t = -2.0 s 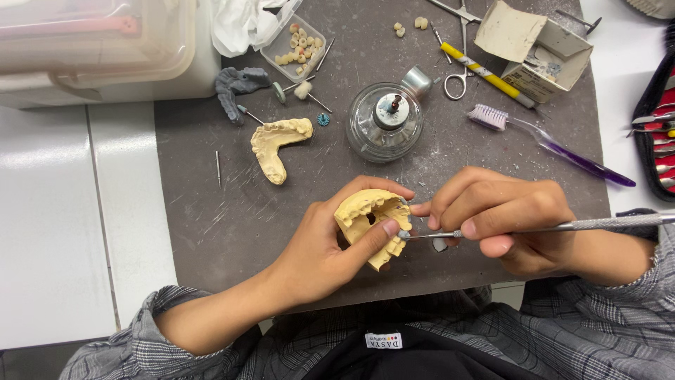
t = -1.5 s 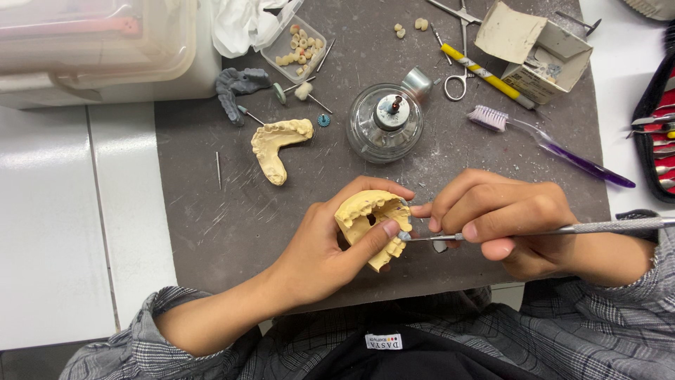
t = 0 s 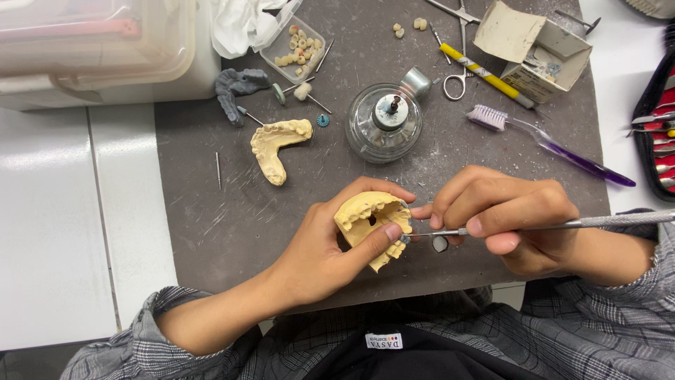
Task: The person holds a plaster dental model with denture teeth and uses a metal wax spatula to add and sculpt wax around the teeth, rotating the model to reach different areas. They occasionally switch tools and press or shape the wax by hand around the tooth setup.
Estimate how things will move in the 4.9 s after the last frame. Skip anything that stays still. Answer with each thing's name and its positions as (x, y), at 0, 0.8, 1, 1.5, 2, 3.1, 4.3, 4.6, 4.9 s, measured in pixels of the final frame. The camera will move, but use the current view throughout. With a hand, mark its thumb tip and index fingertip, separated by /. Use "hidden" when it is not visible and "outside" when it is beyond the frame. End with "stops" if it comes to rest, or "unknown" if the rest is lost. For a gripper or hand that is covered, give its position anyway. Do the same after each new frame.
right hand: (502, 252)/(476, 219) (501, 253)/(477, 221) (500, 255)/(476, 222) (502, 253)/(478, 221) (502, 251)/(476, 221) (497, 257)/(473, 224) (493, 261)/(467, 224) stops

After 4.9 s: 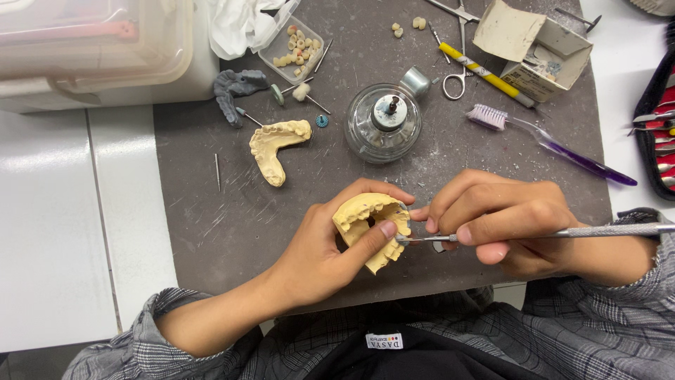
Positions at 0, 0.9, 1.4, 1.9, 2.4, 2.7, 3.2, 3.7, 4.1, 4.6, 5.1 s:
metal wax spatula: (559, 232) (562, 267) (562, 267) (564, 268) (566, 267) (566, 266) (564, 267) (564, 266) (562, 267) stops
left hand: (393, 228)/(406, 202) (395, 237)/(403, 221) stops
right hand: (489, 262)/(466, 228) (498, 292)/(463, 253) (502, 293)/(468, 255) (502, 294)/(470, 257) (506, 295)/(473, 260) (507, 294)/(474, 259) (505, 295)/(473, 258) (502, 294)/(471, 257) (498, 295)/(465, 255) stops

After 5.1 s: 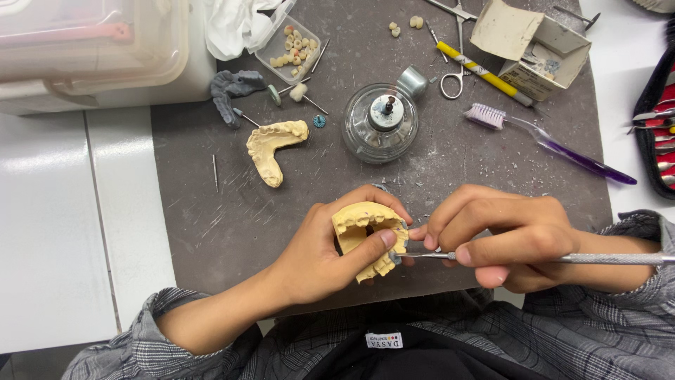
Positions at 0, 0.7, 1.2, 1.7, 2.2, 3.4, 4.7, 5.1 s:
yellow plaster upper dental model: (369, 232) (368, 232) (368, 229) (366, 228) (362, 228) (368, 199) (376, 174) (373, 180)
metal wax spatula: (557, 258) (559, 249) (564, 238) (584, 231) (607, 234) (585, 126) (535, 105) (533, 90)
left hand: (394, 235)/(402, 222) (391, 233)/(403, 220) (391, 230)/(403, 217) (391, 229)/(403, 213) (390, 231)/(402, 212) (325, 182)/(388, 142) (338, 197)/(365, 123) (346, 215)/(354, 121)
right hand: (496, 286)/(459, 250) (495, 280)/(464, 250) (497, 271)/(466, 242) (498, 265)/(472, 236) (498, 272)/(472, 243) (500, 149)/(527, 121) (487, 101)/(493, 83) (498, 86)/(496, 71)

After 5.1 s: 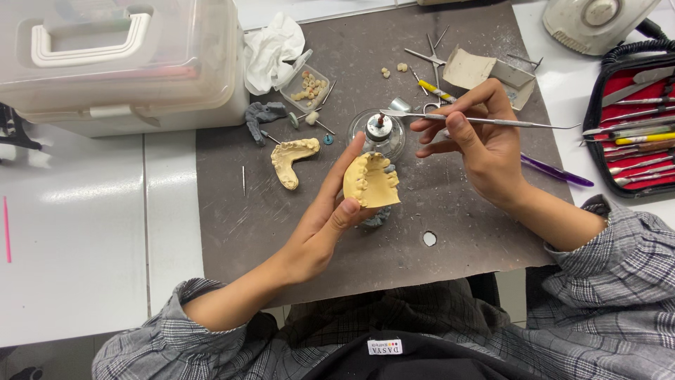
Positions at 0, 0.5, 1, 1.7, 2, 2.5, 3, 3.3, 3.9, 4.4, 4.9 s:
yellow plaster upper dental model: (369, 180) (351, 172) (335, 175) (352, 197) (362, 204) (362, 205) (362, 205) (363, 205) (363, 205) (364, 206) (369, 202)
metal wax spatula: (479, 120) (479, 120) (479, 122) (479, 168) (494, 191) (501, 200) (500, 196) (499, 199) (500, 202) (500, 204) (509, 215)
left hand: (350, 201)/(355, 142) (332, 193)/(336, 132) (290, 165)/(344, 139) (315, 171)/(368, 164) (330, 183)/(377, 175) (332, 185)/(377, 176) (334, 185)/(379, 177) (334, 185)/(379, 177) (334, 185)/(379, 177) (336, 185)/(380, 179) (335, 179)/(379, 170)
right hand: (454, 118)/(454, 109) (455, 117)/(456, 108) (456, 119)/(457, 110) (449, 183)/(450, 170) (442, 206)/(462, 187) (437, 212)/(452, 195) (436, 212)/(451, 195) (435, 216)/(451, 199) (434, 217)/(452, 203) (435, 219)/(450, 205) (450, 213)/(473, 200)

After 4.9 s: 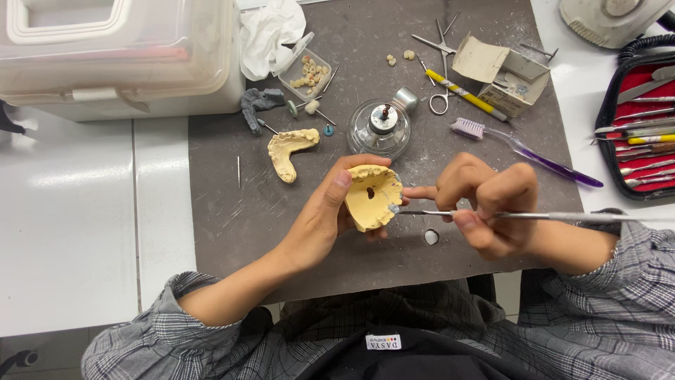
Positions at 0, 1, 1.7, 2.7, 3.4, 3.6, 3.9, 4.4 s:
metal wax spatula: (519, 215) (522, 264) (522, 262) (521, 255) (521, 254) (524, 249) (524, 245) (522, 244)
left hand: (339, 171)/(384, 163) (342, 169)/(389, 166) (340, 170)/(388, 162) (343, 178)/(383, 157) (345, 185)/(380, 158) (350, 190)/(377, 157) (355, 195)/(379, 157) (351, 189)/(380, 158)
right hand: (456, 210)/(482, 198) (458, 231)/(490, 232) (460, 228)/(491, 229) (462, 224)/(493, 226) (461, 220)/(490, 226) (462, 216)/(488, 223) stops

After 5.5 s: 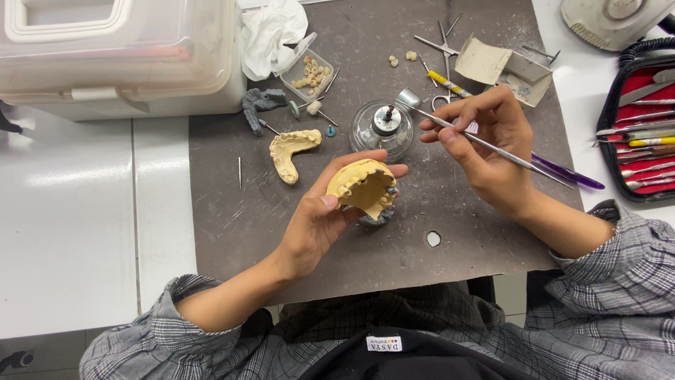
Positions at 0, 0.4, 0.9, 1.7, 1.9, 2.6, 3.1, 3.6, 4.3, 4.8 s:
yellow plaster upper dental model: (363, 188) (372, 187) (371, 190) (371, 186) (371, 186) (370, 189) (368, 194) (366, 191) (368, 190) (344, 174)
metal wax spatula: (483, 144) (483, 144) (487, 145) (494, 224) (492, 223) (489, 222) (488, 231) (484, 231) (487, 231) (484, 180)
left hand: (344, 196)/(379, 155) (364, 216)/(370, 151) (364, 228)/(371, 153) (354, 204)/(383, 154) (354, 205)/(383, 155) (352, 206)/(380, 158) (353, 204)/(373, 165) (341, 184)/(373, 163) (335, 175)/(377, 162) (329, 180)/(344, 144)
right hand: (446, 133)/(464, 120) (452, 136)/(471, 122) (457, 136)/(474, 121) (445, 206)/(468, 207) (443, 207)/(466, 206) (437, 206)/(458, 207) (441, 214)/(460, 216) (436, 213)/(455, 214) (447, 213)/(463, 212) (436, 174)/(454, 163)

